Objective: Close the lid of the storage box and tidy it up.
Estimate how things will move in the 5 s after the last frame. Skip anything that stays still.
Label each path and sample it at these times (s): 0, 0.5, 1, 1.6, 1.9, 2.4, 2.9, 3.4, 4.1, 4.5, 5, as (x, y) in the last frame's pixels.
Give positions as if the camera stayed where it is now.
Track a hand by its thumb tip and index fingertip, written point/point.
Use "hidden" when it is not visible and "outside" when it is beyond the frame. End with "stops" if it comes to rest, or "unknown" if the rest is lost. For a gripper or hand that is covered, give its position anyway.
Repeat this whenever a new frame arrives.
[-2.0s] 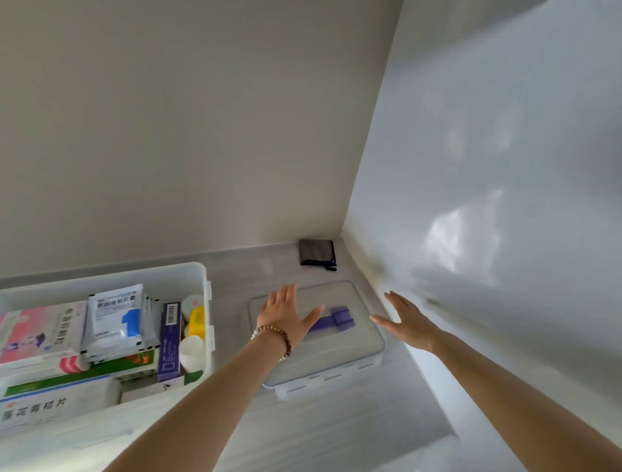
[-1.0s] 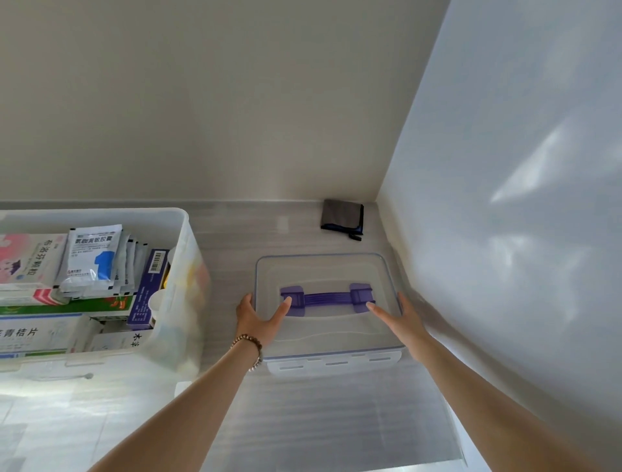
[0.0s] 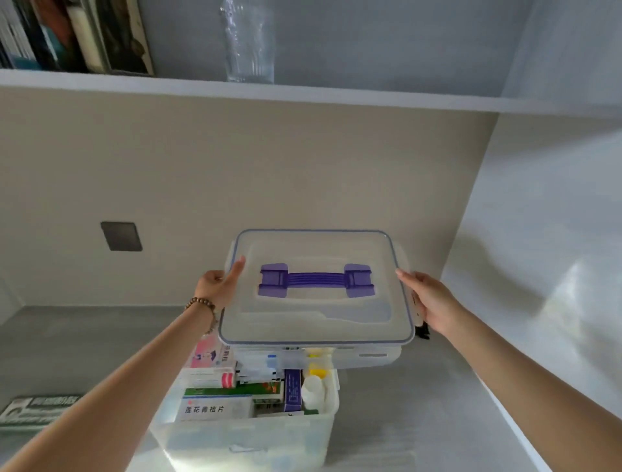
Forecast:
clear box lid with purple handle: (316, 284) (249, 351) (254, 354) (255, 356) (255, 360) (253, 360) (252, 361) (248, 362) (235, 371) stops
left hand: (244, 256)/(221, 280) (178, 330)/(151, 348) (185, 331)/(173, 348) (181, 336)/(177, 348) (181, 338)/(174, 337) (205, 344)/(191, 319) (253, 354)/(245, 324) (192, 355)/(180, 348) (220, 446)/(231, 363) (227, 440)/(234, 364) (222, 428)/(231, 356)
right hand: (391, 270)/(395, 282) (327, 335)/(340, 337) (328, 339)/(340, 346) (331, 337)/(342, 342) (332, 342)/(343, 345) (332, 346)/(341, 341) (331, 349)/(332, 348) (220, 366)/(233, 336) (231, 447)/(240, 367) (235, 444)/(243, 365) (232, 434)/(243, 364)

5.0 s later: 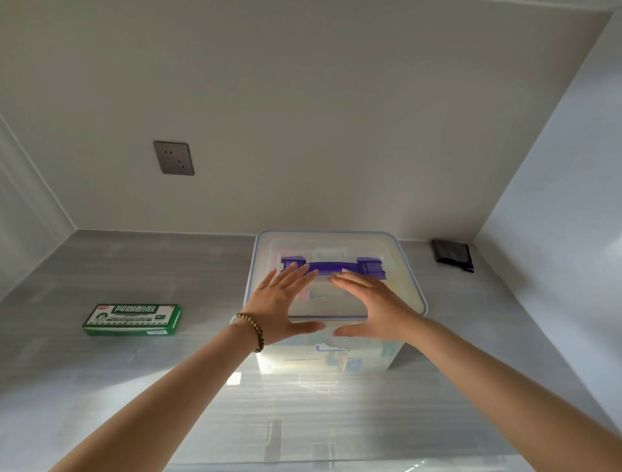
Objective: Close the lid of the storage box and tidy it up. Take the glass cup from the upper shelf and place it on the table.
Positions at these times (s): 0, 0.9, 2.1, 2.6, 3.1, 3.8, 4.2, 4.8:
ribbed clear glass cup: outside outside outside outside outside outside outside (165, 234)
left hand: (324, 324)/(317, 267) (319, 224)/(305, 238) outside outside outside outside outside (131, 240)/(139, 208)
right hand: (332, 331)/(329, 274) (328, 232)/(342, 238) outside outside outside outside outside (143, 220)/(157, 210)

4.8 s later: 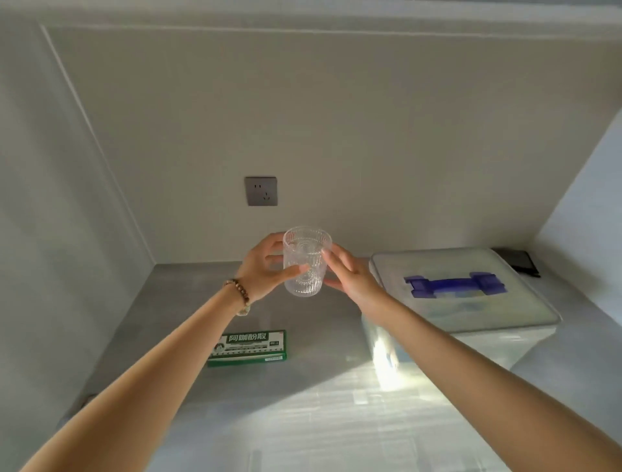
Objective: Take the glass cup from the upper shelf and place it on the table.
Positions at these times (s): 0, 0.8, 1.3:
ribbed clear glass cup: (305, 261) (316, 325) (316, 327)
left hand: (310, 270)/(297, 239) (321, 343)/(307, 314) (320, 344)/(304, 312)
right hand: (321, 251)/(317, 240) (323, 329)/(322, 315) (322, 333)/(322, 321)

